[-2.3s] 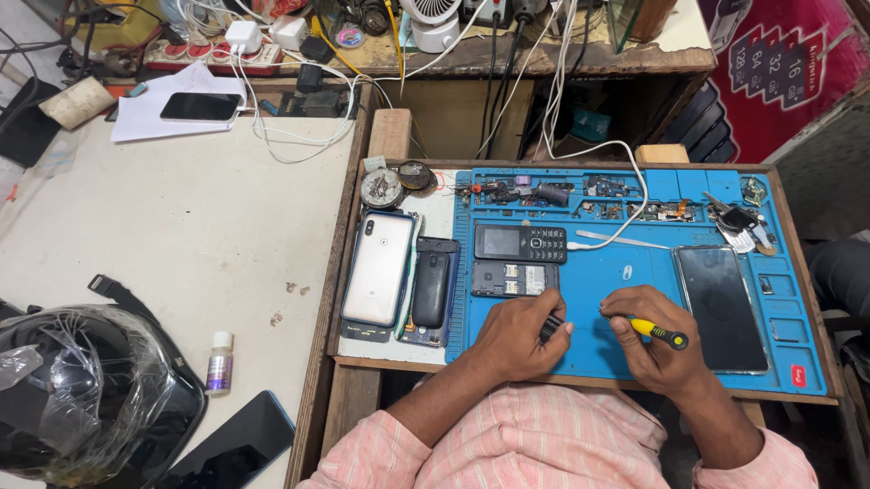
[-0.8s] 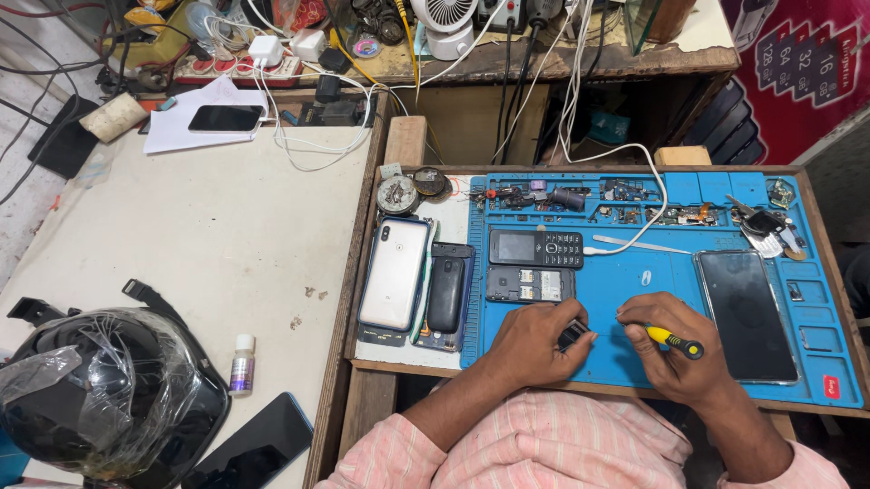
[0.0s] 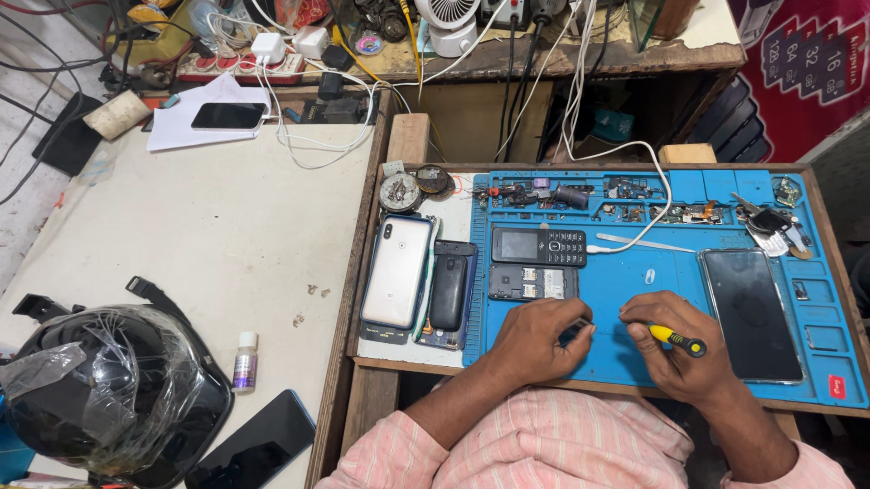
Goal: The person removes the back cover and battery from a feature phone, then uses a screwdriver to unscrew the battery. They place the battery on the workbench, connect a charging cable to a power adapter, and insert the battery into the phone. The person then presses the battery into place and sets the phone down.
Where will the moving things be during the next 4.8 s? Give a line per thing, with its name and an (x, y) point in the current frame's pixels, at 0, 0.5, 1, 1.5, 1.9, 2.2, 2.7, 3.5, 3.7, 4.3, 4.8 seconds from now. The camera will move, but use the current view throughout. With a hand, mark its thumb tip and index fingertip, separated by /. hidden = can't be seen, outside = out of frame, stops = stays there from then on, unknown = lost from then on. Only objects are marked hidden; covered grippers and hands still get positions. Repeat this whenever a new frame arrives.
yellow and black screwdriver: (662, 333) (660, 333) (657, 333) (656, 335) (656, 335) (666, 323) (678, 325) (712, 293) (728, 298) (615, 331) (646, 313)
left hand: (592, 333)/(585, 322) (601, 343)/(586, 322) (598, 338)/(580, 324) (597, 339)/(586, 328) (597, 340)/(586, 330) (584, 332)/(592, 309) (595, 341)/(600, 293) (577, 329)/(594, 298) (551, 317)/(545, 268) (509, 322)/(504, 265) (504, 326)/(507, 274)

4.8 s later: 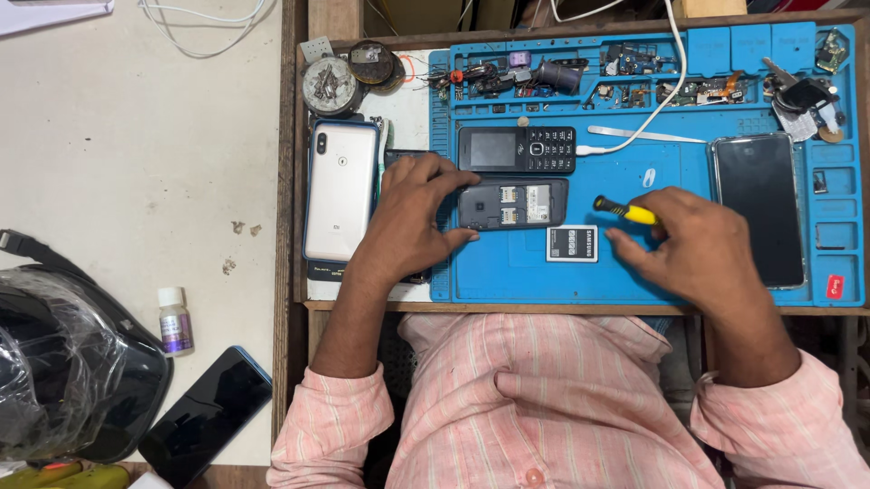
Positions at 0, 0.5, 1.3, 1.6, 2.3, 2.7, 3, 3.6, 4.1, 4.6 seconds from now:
yellow and black screwdriver: (638, 215) (618, 230) (663, 161) (694, 166) (644, 198) (625, 211) (619, 214) (627, 209) (654, 213) (643, 203)
Samsung phone battery: (572, 243) (584, 249) (622, 179) (628, 182) (585, 212) (585, 224) (583, 229) (581, 221) (590, 234) (580, 234)
dark feature phone with open back: (511, 204) (513, 202) (495, 207) (488, 210) (493, 222) (485, 218) (485, 216) (484, 214) (477, 206) (481, 226)
left hand: (472, 240)/(475, 177) (472, 237)/(477, 174) (449, 232)/(464, 170) (448, 238)/(456, 177) (463, 167)/(517, 154) (446, 160)/(501, 150) (444, 161)/(496, 149) (444, 158)/(493, 147) (437, 147)/(480, 139) (462, 159)/(500, 156)
right hand: (606, 242)/(626, 208) (588, 277)/(605, 228) (642, 181)/(631, 175) (656, 190)/(647, 178) (579, 223)/(598, 204) (575, 235)/(589, 213) (570, 243)/(583, 221) (568, 234)/(585, 211) (572, 224)/(589, 193) (600, 208)/(618, 184)

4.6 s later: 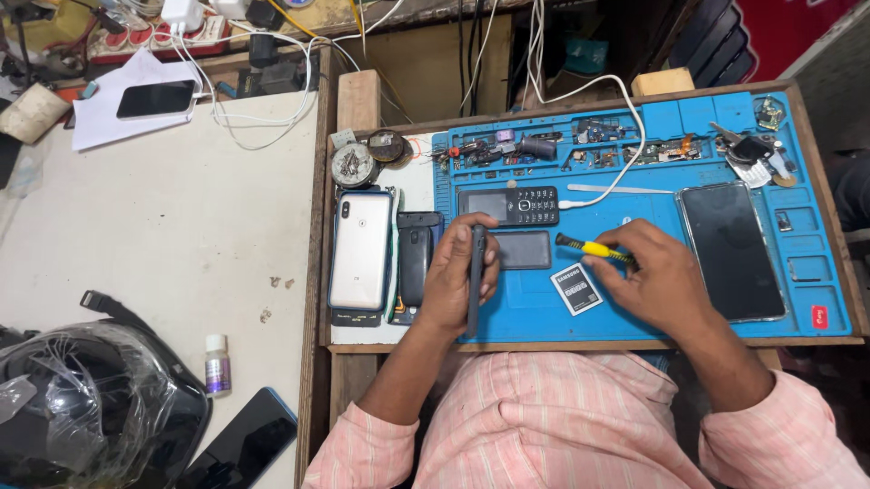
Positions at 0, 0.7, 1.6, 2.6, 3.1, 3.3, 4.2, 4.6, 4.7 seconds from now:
yellow and black screwdriver: (598, 250) (603, 260) (574, 252) stops
Samsung phone battery: (576, 288) (576, 288) (576, 288) (572, 280) (583, 269) (583, 263) (583, 284) (495, 198) (431, 151)
dark feature phone with open back: (476, 278) (456, 279) (495, 261) (478, 274) (477, 275) (497, 271) (493, 285) stops
left hand: (461, 228)/(494, 224) (439, 224)/(482, 225) (492, 245)/(478, 200) (435, 229)/(496, 203) (446, 229)/(496, 205) (494, 256)/(510, 211) (553, 310)/(554, 256) (489, 210)/(495, 183) (422, 155)/(428, 136)
right hand: (587, 263)/(600, 242) (606, 275)/(609, 252) (561, 231)/(559, 208) (566, 296)/(563, 278) (580, 277)/(570, 262) (578, 275)/(578, 260) (582, 292)/(573, 268) (544, 268)/(538, 209) (518, 218)/(509, 163)

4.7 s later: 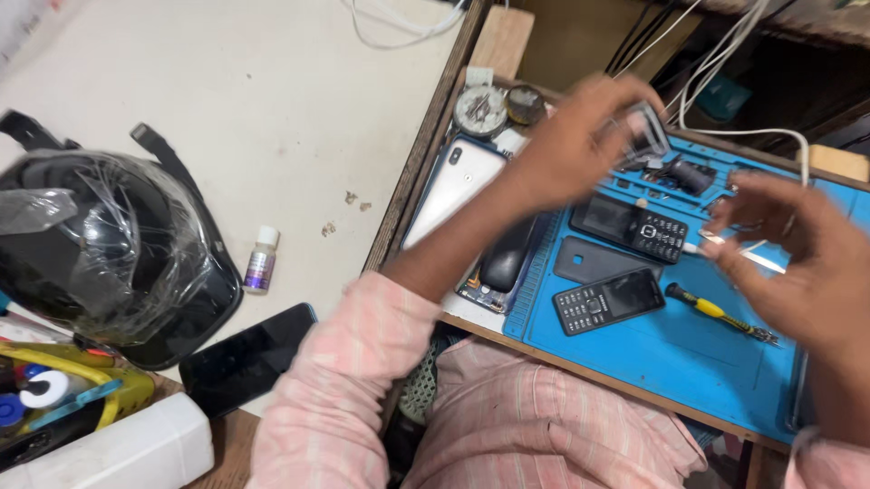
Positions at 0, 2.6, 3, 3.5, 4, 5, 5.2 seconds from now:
Samsung phone battery: (644, 133) hidden (508, 93) (501, 96) stops
left hand: (629, 133)/(647, 114) (527, 106)/(523, 106) (513, 77)/(502, 72) (514, 74)/(498, 74) (513, 76)/(499, 75) (508, 75)/(493, 73) (506, 75)/(494, 74)

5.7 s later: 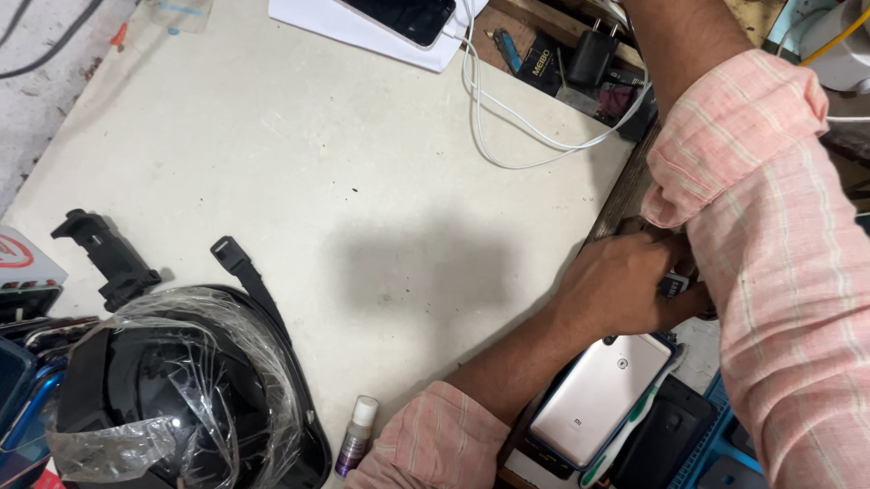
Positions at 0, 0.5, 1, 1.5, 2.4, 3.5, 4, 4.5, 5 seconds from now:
Samsung phone battery: (673, 285) (668, 278) (667, 273) (578, 192) (532, 168) hidden (728, 348) (740, 452) (699, 404)
thin black charging cable: hidden hidden (679, 81) outside (615, 29) outside outside outside outside
left hand: (714, 296)/(684, 264) (704, 287)/(675, 267) (703, 280)/(678, 260) (620, 174)/(608, 126) (542, 119)/(540, 57) (672, 234)/(674, 242) (782, 291)/(786, 310) (762, 384)/(794, 411) (724, 352)/(732, 357)

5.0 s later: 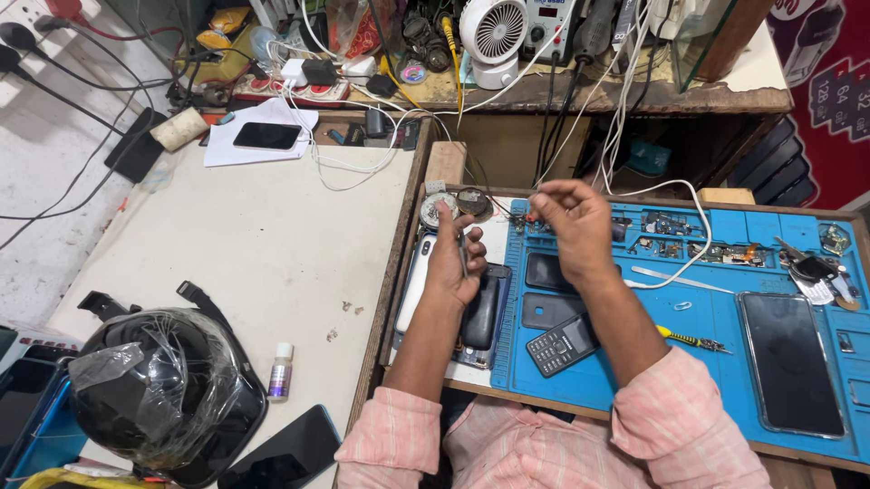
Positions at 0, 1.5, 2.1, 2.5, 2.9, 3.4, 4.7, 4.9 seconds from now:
Samsung phone battery: (462, 254) (535, 271) (535, 268) (544, 266) (524, 267) (532, 265) (528, 288) (539, 289)
thin black charging cable: (478, 177) (476, 172) (474, 173) (472, 168) (475, 179) (476, 184) (475, 197) (477, 198)
left hand: (437, 207)/(470, 222) (526, 250)/(528, 241) (521, 240)/(509, 226) (543, 252)/(548, 245) (546, 280)/(532, 246) (537, 276)/(533, 244) (570, 303)/(535, 280) (578, 315)/(540, 268)
right hand: (538, 198)/(543, 186) (542, 237)/(547, 226) (541, 238)/(548, 228) (551, 233)/(558, 223) (559, 239)/(561, 229) (556, 258)/(559, 252) stops

